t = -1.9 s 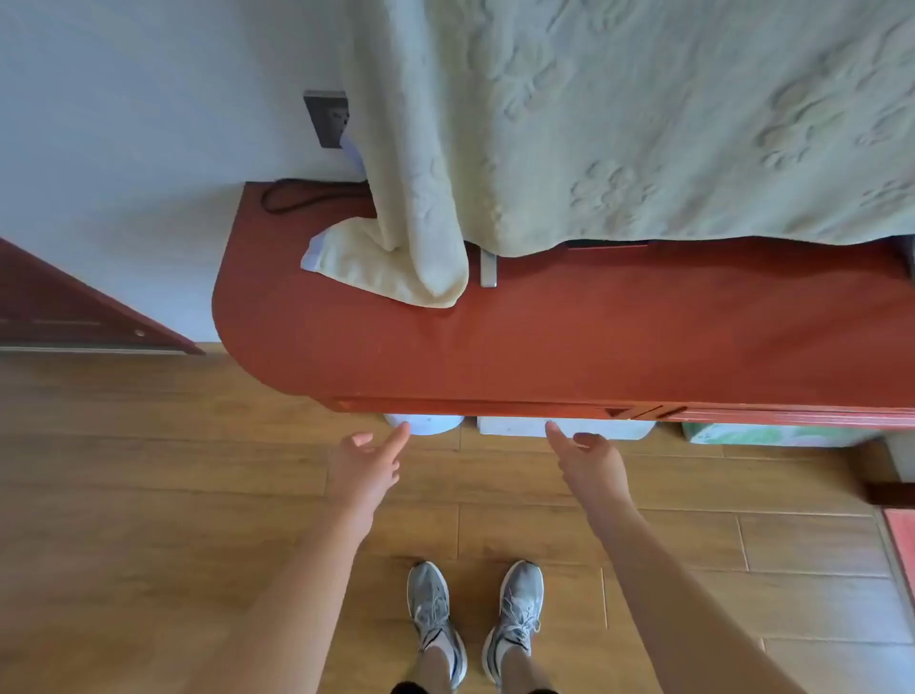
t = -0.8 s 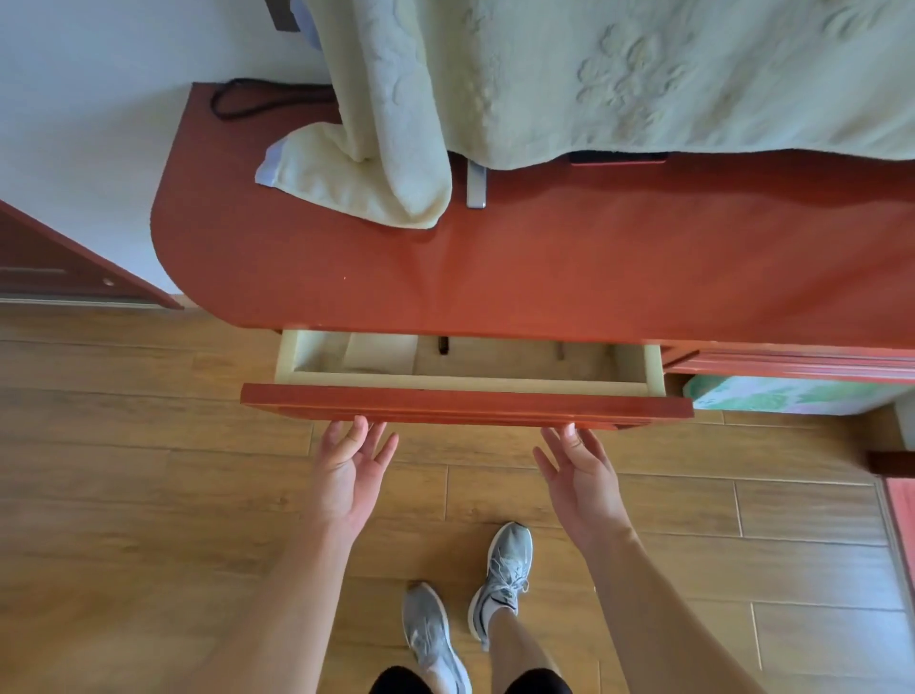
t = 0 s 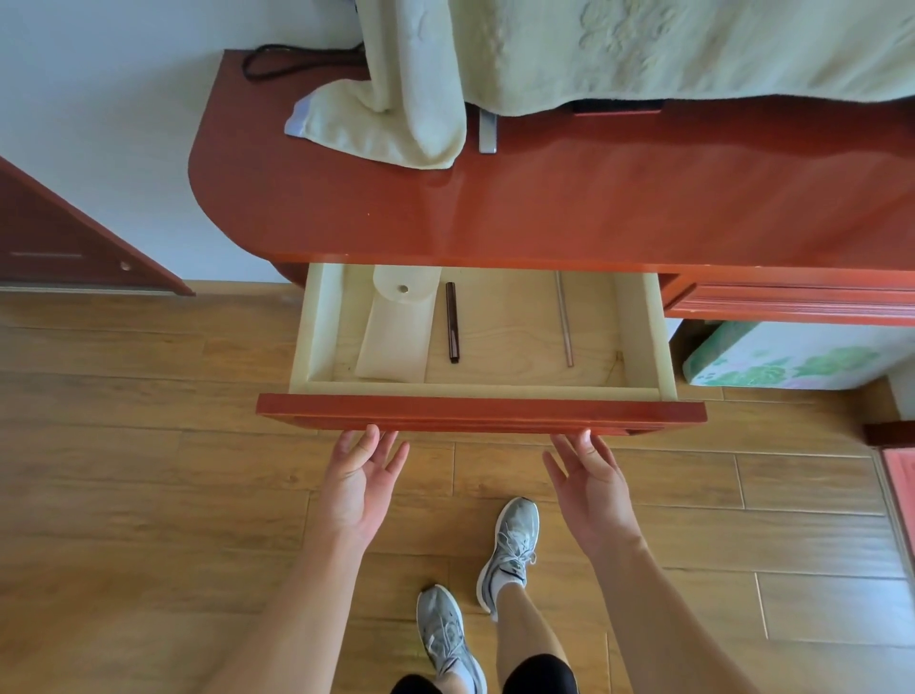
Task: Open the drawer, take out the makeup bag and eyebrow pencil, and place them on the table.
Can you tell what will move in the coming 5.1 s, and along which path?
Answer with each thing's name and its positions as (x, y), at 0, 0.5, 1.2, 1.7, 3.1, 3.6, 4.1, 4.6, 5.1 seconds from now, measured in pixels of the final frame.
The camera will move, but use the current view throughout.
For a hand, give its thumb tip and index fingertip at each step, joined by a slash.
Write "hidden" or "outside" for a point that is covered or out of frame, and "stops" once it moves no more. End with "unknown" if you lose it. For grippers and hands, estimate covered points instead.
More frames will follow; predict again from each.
cream makeup pouch: (399, 322) (399, 322) (399, 322) (399, 322) (393, 309) (439, 209) (429, 186) (419, 184) (414, 182)
left hand: (377, 428)/(360, 430) (375, 428)/(371, 421) (365, 372)/(342, 327) (409, 331)/(381, 296) (388, 308)/(370, 274) (431, 221)/(411, 179) (418, 204)/(407, 165) (407, 199)/(386, 167) (402, 203)/(377, 169)
right hand: (579, 431)/(580, 423) (585, 436)/(581, 434) (576, 375)/(605, 335) (541, 241)/(554, 189) (542, 246)/(557, 198) stops

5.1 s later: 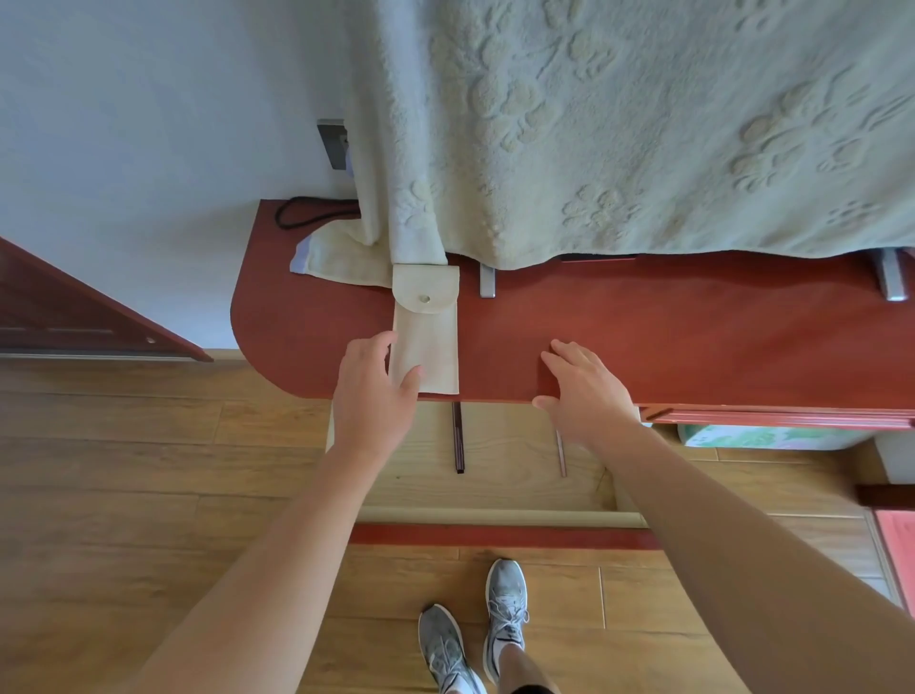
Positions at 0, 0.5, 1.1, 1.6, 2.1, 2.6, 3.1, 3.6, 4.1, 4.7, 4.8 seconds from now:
dark brown eyebrow pencil: (459, 436) (459, 436) (460, 429) (462, 424) (458, 451) (497, 365) (526, 327) (527, 328) (525, 325) (522, 337) (522, 337)
thin pale pink pencil: (560, 451) (560, 451) (557, 425) (560, 432) (582, 454) (609, 366) (596, 322) (592, 329) (594, 328) (595, 336) (595, 336)
left hand: (416, 364)/(394, 334) (470, 442)/(450, 407) (451, 440)/(454, 401) (456, 447)/(460, 414) (452, 472)/(454, 417) (497, 383)/(492, 328) (532, 339)/(519, 295) (536, 339)/(522, 296) (541, 336)/(519, 291) (492, 395)/(472, 348) (475, 426)/(456, 380)
right hand: (537, 392)/(547, 345) (548, 448)/(566, 442) (561, 443)/(561, 403) (565, 455)/(562, 455) (597, 495)/(599, 498) (621, 406)/(618, 406) (605, 350)/(596, 341) (597, 353)/(593, 338) (597, 350)/(595, 336) (602, 407)/(601, 369) (602, 441)/(600, 409)

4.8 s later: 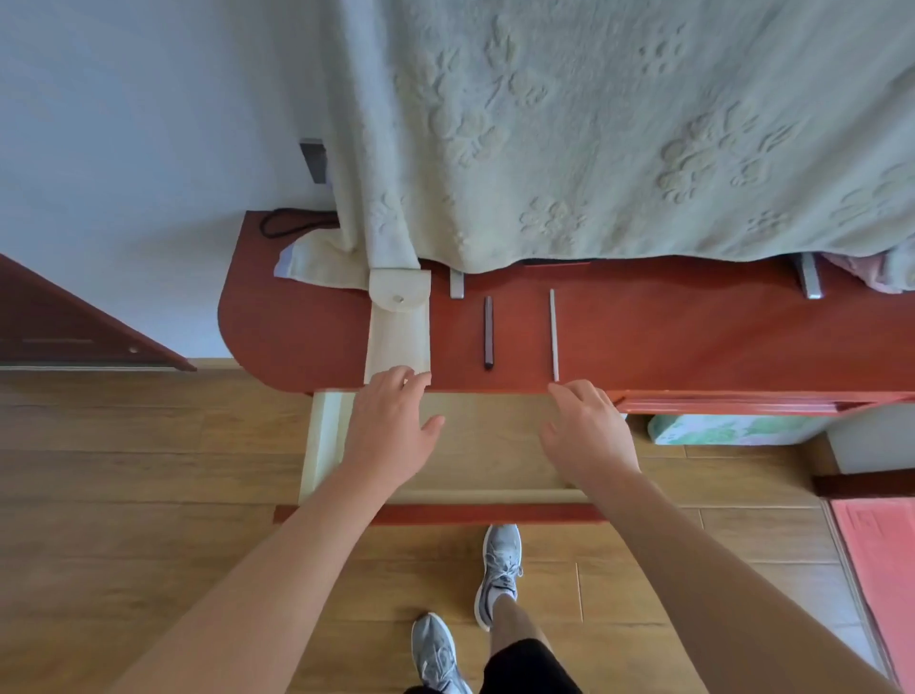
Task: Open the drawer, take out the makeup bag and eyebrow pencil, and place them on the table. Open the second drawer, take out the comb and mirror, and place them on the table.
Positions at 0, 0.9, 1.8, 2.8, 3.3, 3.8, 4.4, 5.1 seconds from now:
red-fronted wooden drawer: (460, 512) (452, 516) (452, 447) (452, 411) (449, 404) (441, 406) stops
left hand: (442, 412)/(425, 371) (389, 518)/(383, 494) (394, 450)/(354, 384) (378, 407)/(344, 387) (371, 401)/(345, 388) (357, 416)/(343, 373) (352, 369)/(334, 317) (393, 393)/(386, 351)
right hand: (555, 423)/(555, 396) (526, 516)/(538, 508) (521, 454)/(529, 405) (526, 397)/(520, 381) (531, 390)/(520, 377) (523, 402)/(515, 372) (512, 372)/(529, 347) (634, 416)/(641, 382)

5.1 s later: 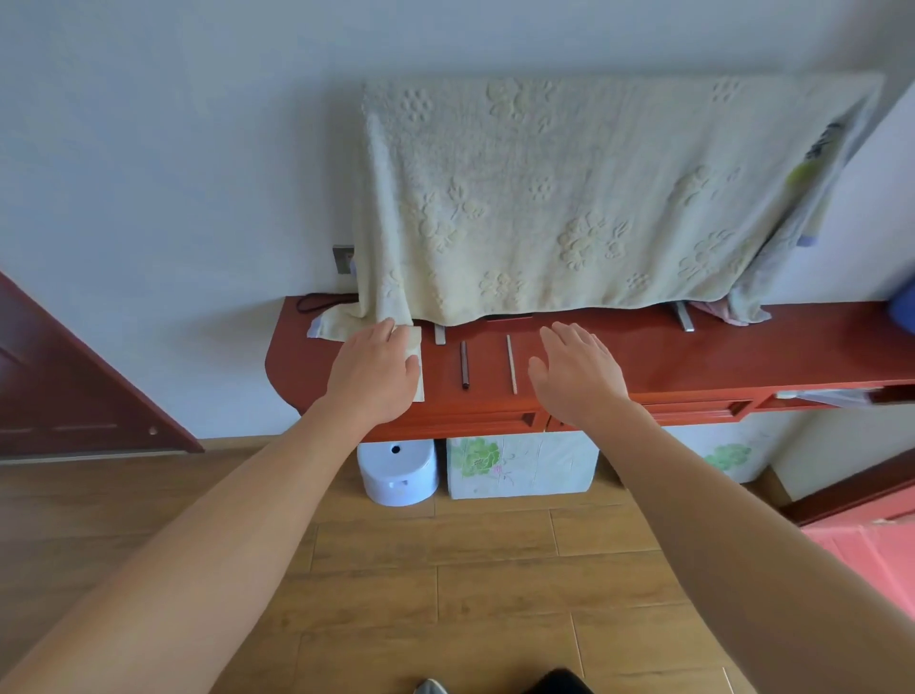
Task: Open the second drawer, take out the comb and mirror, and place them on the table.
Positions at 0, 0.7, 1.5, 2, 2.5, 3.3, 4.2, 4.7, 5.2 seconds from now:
red-fronted wooden drawer: (665, 414) (665, 414) (665, 414) (665, 414) (665, 414) (655, 418) (680, 485) (686, 504) (708, 500)
left hand: (409, 353)/(403, 339) (618, 351)/(593, 324) (690, 314)/(665, 295) (694, 363)/(665, 344) (633, 424)/(587, 425) (614, 413)/(563, 413) (634, 497)/(583, 490) (639, 520)/(584, 513) (646, 514)/(595, 518)
right hand: (539, 356)/(546, 345) (755, 352)/(751, 348) (816, 317)/(806, 306) (800, 347)/(791, 339) (719, 423)/(734, 420) (710, 415)/(732, 416) (752, 489)/(772, 483) (763, 511)/(787, 503) (789, 511)/(815, 506)

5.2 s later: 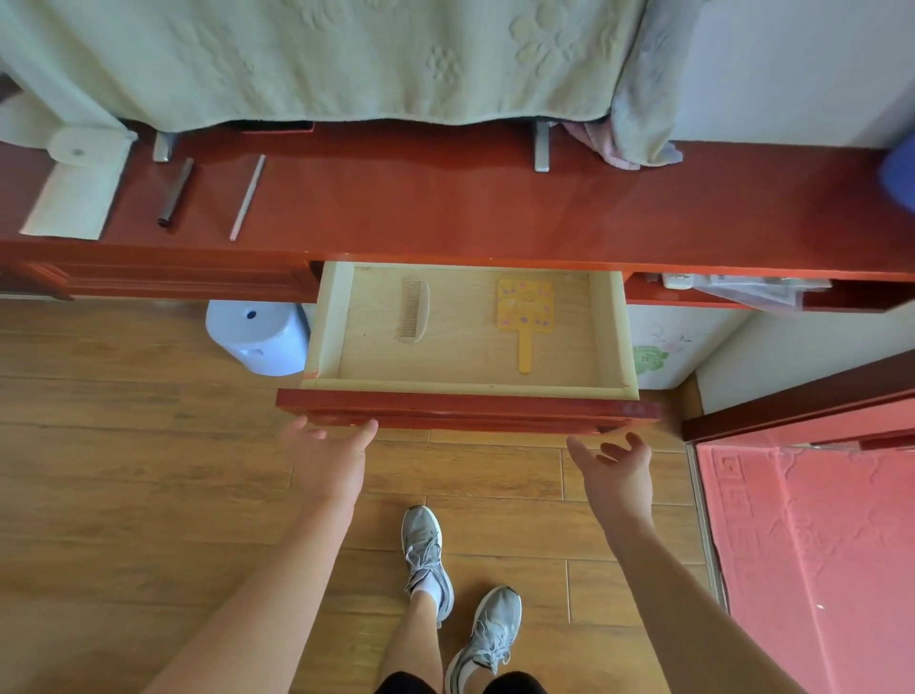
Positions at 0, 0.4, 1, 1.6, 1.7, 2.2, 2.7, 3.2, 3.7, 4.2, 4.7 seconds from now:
cream comb: (415, 309) (415, 309) (415, 309) (423, 307) (420, 307) (419, 310) (411, 306) (410, 232) (414, 193) (417, 192) (411, 199)
yellow hand mirror: (525, 312) (525, 312) (525, 312) (523, 307) (523, 307) (524, 304) (537, 302) (545, 225) (501, 186) stops
left hand: (373, 419)/(311, 417) (385, 362)/(351, 321) (425, 317)/(408, 308) (419, 321)/(413, 289) (419, 322)/(412, 284) (421, 326)/(414, 315) (410, 331)/(405, 329) (410, 260)/(400, 245) (412, 209)/(402, 195) (421, 210)/(408, 193) (418, 216)/(397, 194)
right hand: (573, 435)/(626, 431) (590, 388)/(629, 356) (523, 342)/(541, 351) (521, 342)/(529, 319) (523, 342)/(528, 319) (521, 338)/(526, 315) (538, 343)/(537, 312) (546, 275)/(546, 234) (502, 219)/(506, 190) (494, 217)/(500, 190) (497, 222)/(515, 195)

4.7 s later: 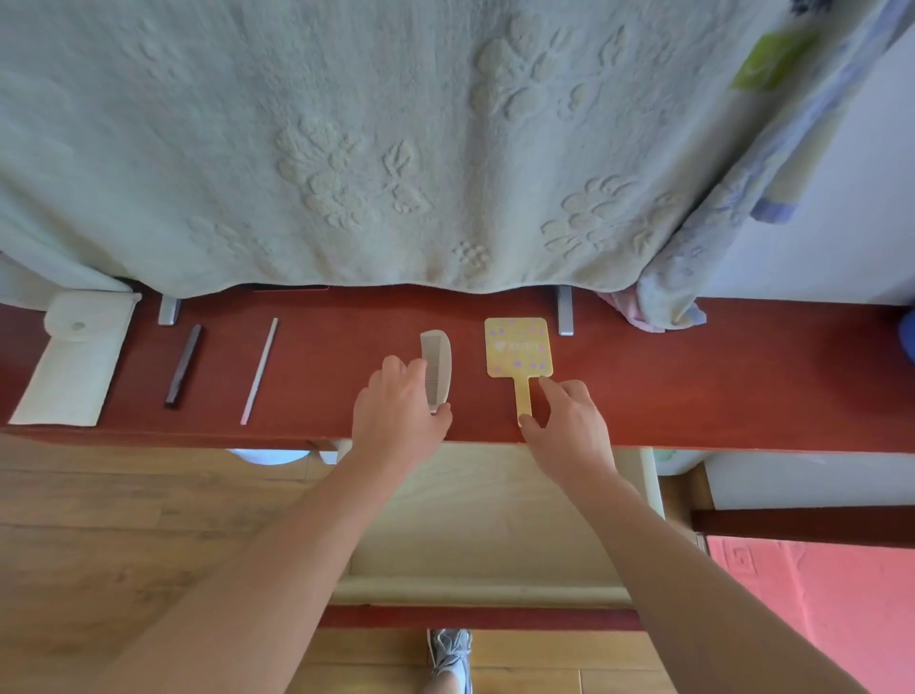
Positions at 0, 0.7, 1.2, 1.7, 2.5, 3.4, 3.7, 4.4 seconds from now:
red-fronted wooden drawer: (480, 617) (480, 617) (498, 618) (496, 581) (497, 504) (495, 484) (492, 464) (497, 456)
left hand: (443, 404)/(420, 375) (446, 629)/(420, 557) (410, 640)/(400, 604) (416, 592)/(407, 559) (424, 510)/(391, 409) (421, 488)/(390, 412) (415, 459)/(390, 418) (420, 461)/(392, 418)
right hand: (526, 411)/(543, 375) (581, 621)/(593, 559) (593, 635)/(593, 601) (589, 587)/(589, 562) (573, 508)/(598, 420) (570, 481)/(597, 411) (573, 463)/(597, 423) (578, 456)/(595, 419)

